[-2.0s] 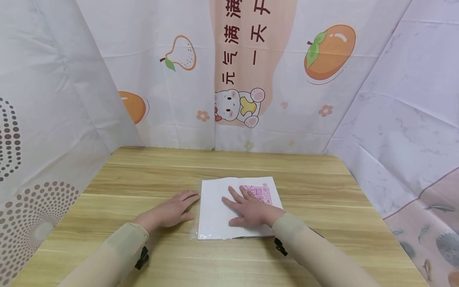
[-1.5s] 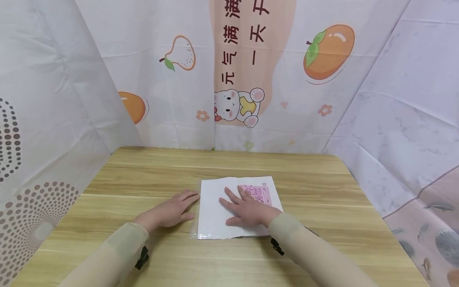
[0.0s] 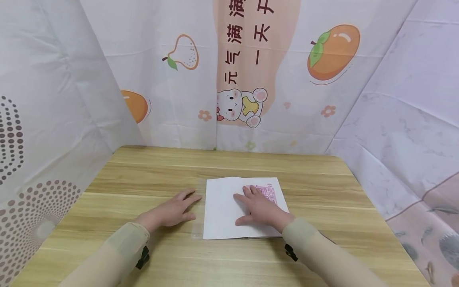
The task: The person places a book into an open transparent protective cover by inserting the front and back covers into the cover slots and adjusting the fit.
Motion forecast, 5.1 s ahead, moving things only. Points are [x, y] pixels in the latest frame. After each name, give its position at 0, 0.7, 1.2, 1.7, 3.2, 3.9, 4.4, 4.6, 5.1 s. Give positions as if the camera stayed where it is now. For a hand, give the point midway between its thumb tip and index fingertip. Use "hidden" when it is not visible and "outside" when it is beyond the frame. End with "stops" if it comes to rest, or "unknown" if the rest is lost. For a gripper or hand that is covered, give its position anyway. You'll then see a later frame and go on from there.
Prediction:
white book with pink illustration: [242, 207] [242, 208] [240, 207] hidden hidden [233, 206] stops
left hand: [201, 207] [201, 205] [201, 206] [201, 205] [201, 206] [202, 206] [204, 206] [206, 207] [213, 208]

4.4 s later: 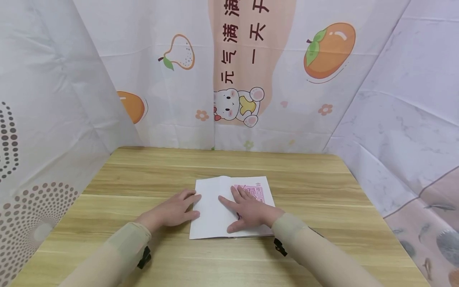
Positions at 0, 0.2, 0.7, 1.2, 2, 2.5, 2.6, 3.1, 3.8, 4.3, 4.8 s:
left hand: [202, 206] [204, 207] [211, 208] [224, 213] [230, 221] [230, 221] [230, 221] [230, 219] [231, 212] [233, 198] [225, 174]

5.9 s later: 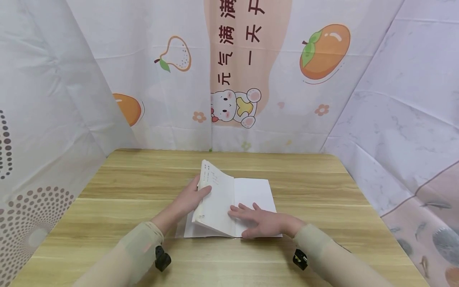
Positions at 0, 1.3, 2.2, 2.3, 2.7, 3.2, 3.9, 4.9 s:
left hand: [212, 180] [203, 191] [194, 193] [193, 194] [191, 194] [204, 199] [237, 223] [239, 225]
right hand: [239, 226] [244, 227] [260, 218] stops

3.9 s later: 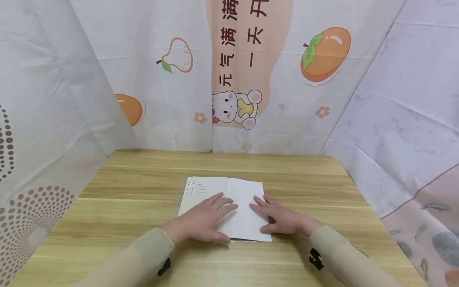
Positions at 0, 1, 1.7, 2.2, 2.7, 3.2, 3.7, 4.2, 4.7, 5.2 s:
white book with pink illustration: [224, 207] [224, 208] [223, 208] [220, 206] [219, 206] [219, 206] [218, 205] [218, 201] stops

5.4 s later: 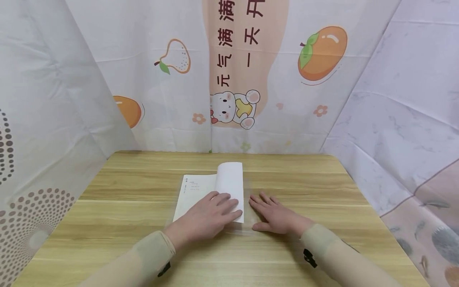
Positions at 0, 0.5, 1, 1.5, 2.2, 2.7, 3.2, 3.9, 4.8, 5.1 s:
white book with pink illustration: [212, 199] [208, 199] [205, 200] [203, 201] stops
left hand: [238, 218] [228, 220] [226, 217] [222, 217] [220, 215] [220, 218] [222, 219] [221, 222] stops

